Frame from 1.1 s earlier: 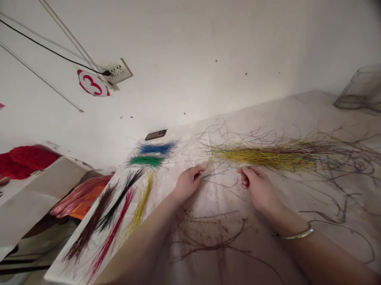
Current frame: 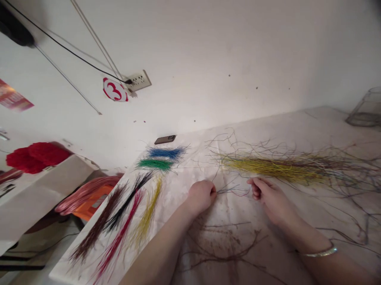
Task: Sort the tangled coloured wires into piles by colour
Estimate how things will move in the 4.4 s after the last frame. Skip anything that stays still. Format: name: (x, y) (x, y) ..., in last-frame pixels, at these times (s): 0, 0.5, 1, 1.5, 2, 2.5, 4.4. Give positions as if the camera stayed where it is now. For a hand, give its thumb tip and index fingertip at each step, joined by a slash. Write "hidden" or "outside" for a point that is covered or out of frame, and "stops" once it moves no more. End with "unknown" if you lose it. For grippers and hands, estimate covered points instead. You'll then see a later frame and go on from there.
small bunch of thin blue wires: (227, 190) (225, 190) (225, 189) (219, 183) (217, 183) (210, 181) (221, 182)
left hand: (213, 193)/(214, 196) (214, 188)/(214, 187) (218, 194)/(217, 197) (216, 190)/(217, 188) (218, 192)/(215, 191) (208, 178)/(208, 182) (217, 186)/(217, 193)
right hand: (253, 178)/(250, 184) (251, 178)/(249, 184) (251, 178)/(249, 184) (251, 179)/(248, 185) (249, 179)/(247, 185) (248, 180)/(247, 186) (275, 170)/(256, 175)

